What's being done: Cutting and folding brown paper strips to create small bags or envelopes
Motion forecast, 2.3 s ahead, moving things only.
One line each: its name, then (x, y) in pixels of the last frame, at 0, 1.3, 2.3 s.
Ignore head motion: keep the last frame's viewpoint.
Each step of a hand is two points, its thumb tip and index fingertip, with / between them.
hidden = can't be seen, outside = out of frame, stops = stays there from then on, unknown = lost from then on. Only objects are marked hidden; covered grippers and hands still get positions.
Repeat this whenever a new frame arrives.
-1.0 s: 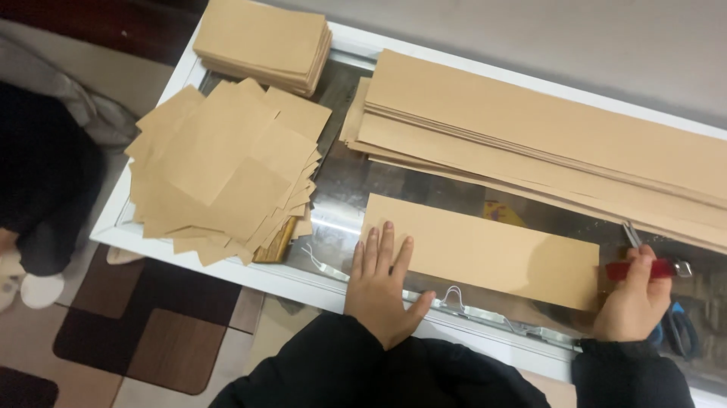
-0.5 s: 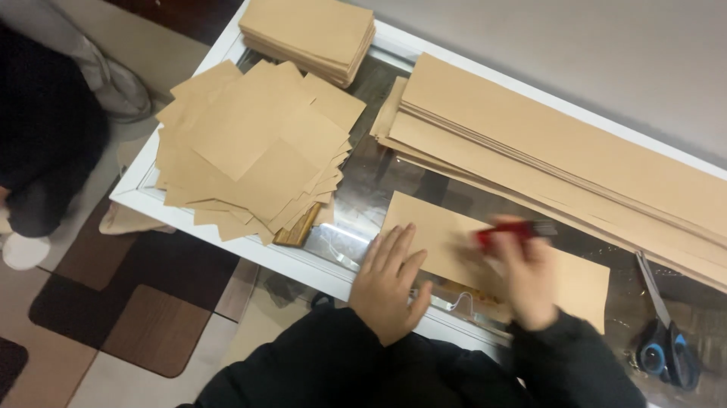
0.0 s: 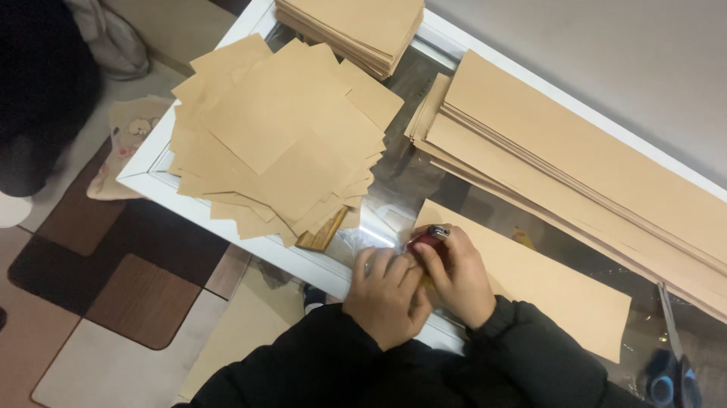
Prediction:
red utility knife: (428, 238) (427, 230) (419, 267)
left hand: (420, 287)/(418, 266) (417, 288)/(399, 229) (423, 290)/(420, 221)
right hand: (421, 244)/(419, 237) (412, 239)/(419, 232) (416, 271)/(410, 259)

